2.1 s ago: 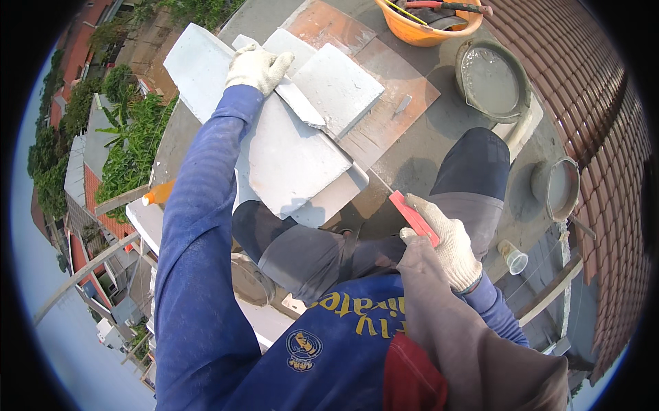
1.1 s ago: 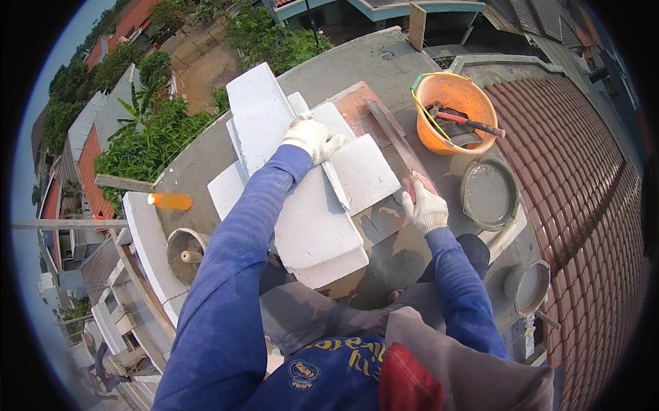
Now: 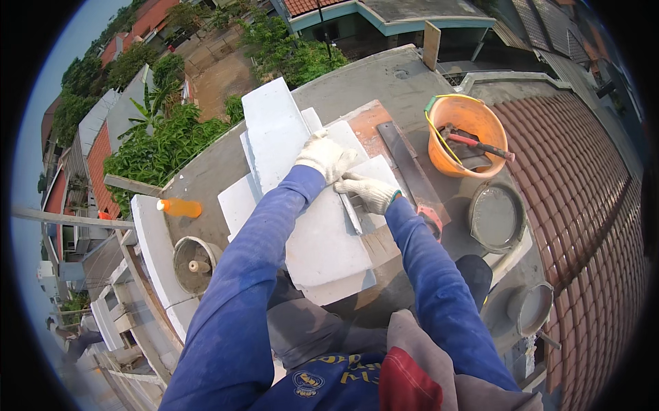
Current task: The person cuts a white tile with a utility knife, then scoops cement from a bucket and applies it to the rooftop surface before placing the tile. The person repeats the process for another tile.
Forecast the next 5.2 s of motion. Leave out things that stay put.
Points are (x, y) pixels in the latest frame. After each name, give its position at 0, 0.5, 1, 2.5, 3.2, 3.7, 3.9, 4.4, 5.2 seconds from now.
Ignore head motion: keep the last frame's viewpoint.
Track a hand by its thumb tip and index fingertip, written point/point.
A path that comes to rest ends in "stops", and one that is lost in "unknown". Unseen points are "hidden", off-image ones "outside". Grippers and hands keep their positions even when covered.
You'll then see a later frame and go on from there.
long white concrete block: (304, 190) (304, 190) (304, 190) (304, 190) (294, 185) (297, 187) (295, 186) (281, 190) (298, 185)
thin white block offcut: (340, 190) (351, 184) (400, 140) (419, 153) stops
left hand: (351, 155)/(336, 164) (350, 149)/(348, 153) (346, 148)/(346, 142) (327, 153)/(301, 134) (295, 209)/(266, 197) (287, 207)/(257, 208) (279, 208)/(254, 209) (253, 210)/(247, 212) (268, 186)/(268, 193)
right hand: (336, 182)/(341, 182) (339, 167)/(340, 176) (405, 149)/(398, 159) (387, 250)/(401, 233) (352, 233)/(366, 216) (324, 213)/(340, 209) (316, 217)/(342, 210) (290, 228)/(318, 204) (291, 171)/(313, 157)

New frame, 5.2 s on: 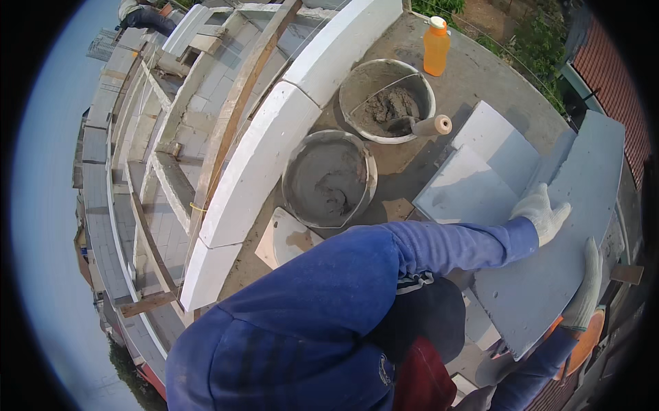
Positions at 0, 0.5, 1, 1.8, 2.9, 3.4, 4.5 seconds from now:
long white concrete block: (561, 236) (564, 244) (518, 240) (514, 373) (342, 387) (284, 367) (252, 357)
left hand: (557, 204)/(530, 186) (565, 212)/(543, 196) (558, 186)/(547, 187) (577, 327)/(540, 321) (439, 398)/(420, 391) (353, 409)/(360, 393) (298, 394)/(307, 390)
right hand: (589, 247)/(583, 242) (600, 246)/(594, 237) (571, 202)/(573, 203) outside (316, 384)/(328, 395) (270, 360)/(275, 370) (237, 344)/(235, 356)

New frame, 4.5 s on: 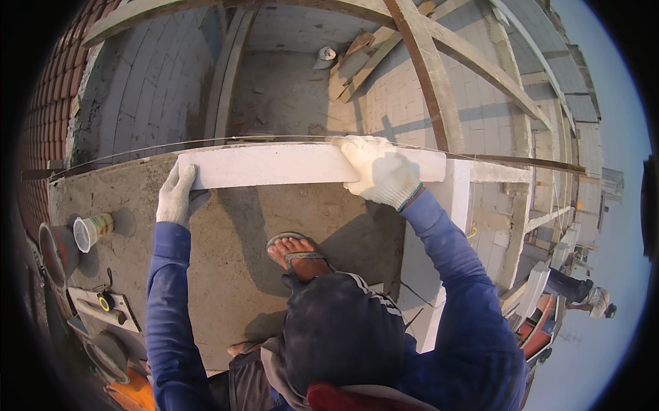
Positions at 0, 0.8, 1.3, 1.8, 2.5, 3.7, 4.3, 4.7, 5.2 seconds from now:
long white concrete block: (309, 164) (294, 153) (298, 146) (317, 155) stops
left hand: (191, 165)/(190, 158) (203, 161)/(192, 152) (206, 152)/(198, 145) (199, 159)/(192, 150) (191, 161)/(185, 153) (224, 214)/(211, 216) (229, 225)/(210, 219) (241, 227)/(217, 214) (235, 245)/(213, 222)
right hand: (350, 178)/(339, 140) (373, 183)/(370, 131) (371, 177)/(372, 127) (328, 240)/(331, 214) (328, 238)/(341, 201) unknown

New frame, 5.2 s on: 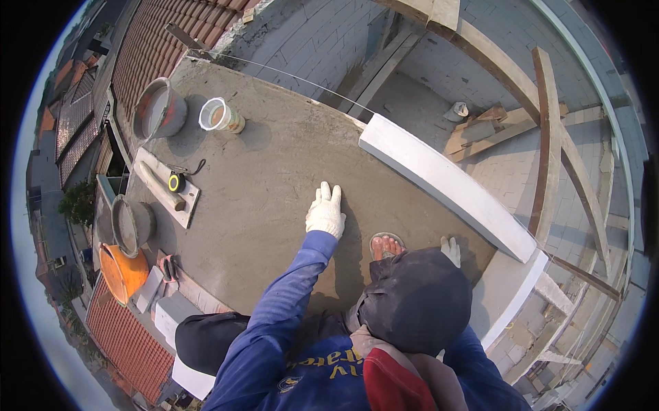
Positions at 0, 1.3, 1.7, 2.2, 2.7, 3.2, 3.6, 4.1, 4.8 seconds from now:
left hand: (341, 218)/(335, 188) (303, 163)/(306, 144) (258, 207)/(260, 182) (257, 205)/(256, 185) (295, 214)/(297, 199) (267, 180)/(260, 169) (326, 190)/(316, 185) (337, 201)/(329, 204) (365, 197)/(356, 193)
right hand: (426, 255)/(445, 236) (428, 256)/(451, 241) (406, 289)/(420, 282) (414, 313)/(417, 301) (391, 300)/(416, 297) (391, 294)/(419, 290) (389, 293)/(414, 296) (307, 342)/(314, 345) (284, 404)/(284, 400)

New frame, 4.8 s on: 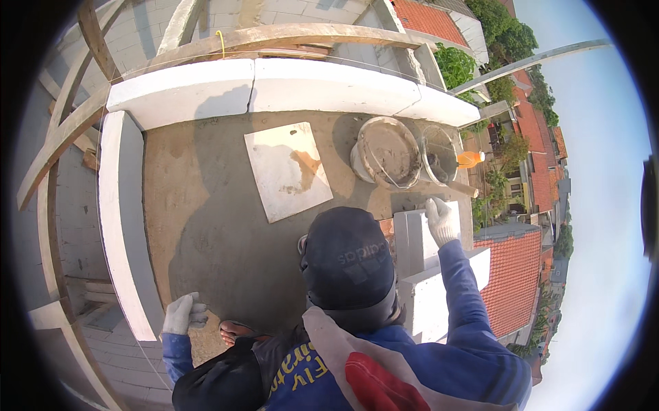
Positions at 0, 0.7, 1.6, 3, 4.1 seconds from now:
white bucket of thick mortar: (437, 156) (433, 159) (394, 142) (289, 156) (308, 168)
trowel with wooden handle: (450, 182) (450, 182) (446, 225) (337, 159) (346, 156)
left hand: (187, 295)/(195, 295) (147, 215)/(147, 215) (193, 121)/(194, 132) (257, 169)/(253, 160) (281, 157)/(269, 142)
right hand: (429, 202)/(427, 200) (460, 148)/(465, 159) (478, 108)/(506, 121) (373, 171)/(372, 160) (359, 168)/(369, 159)

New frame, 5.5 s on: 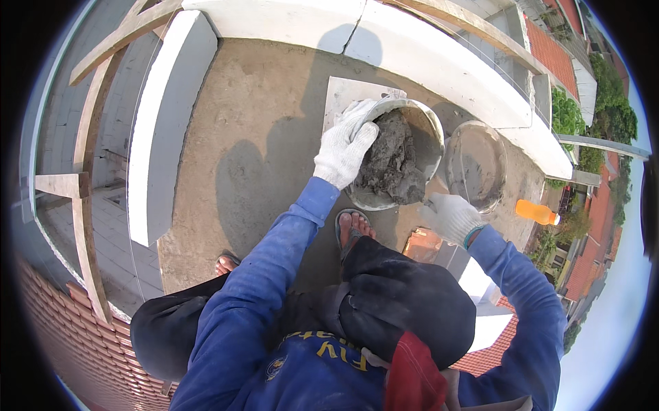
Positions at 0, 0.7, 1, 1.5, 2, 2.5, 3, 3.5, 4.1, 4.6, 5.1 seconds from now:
white bucket of thick mortar: (391, 154) (386, 139) (369, 127) (367, 124) (384, 126) (362, 137) (362, 137) (362, 137) (362, 137) (362, 137) (363, 126)
trowel with wooden handle: (422, 200) (400, 181) (411, 177) (389, 163) (421, 142) (414, 161) stops
clear plastic cup: hidden hidden hidden hidden hidden (186, 345) (186, 345) (201, 336) (146, 228) (398, 113) (466, 120)
left hand: (375, 129)/(374, 107) (348, 110)/(347, 98) (316, 100)/(319, 98) (318, 97)/(323, 91) (339, 96)/(343, 89) (318, 88)/(270, 82) (115, 346)/(114, 339) (214, 339)/(211, 339) (152, 272)/(140, 261) (365, 153)/(382, 108) (313, 88)/(293, 83)
right hand: (423, 208)/(432, 208) (400, 171)/(392, 194) (440, 177)/(420, 195) (392, 162)/(401, 181) (437, 163)/(443, 156) (369, 130)/(373, 89) (261, 106)/(263, 77) (267, 132)/(263, 104) (209, 235)/(163, 212) (417, 152)/(428, 132) (475, 134)/(490, 121)

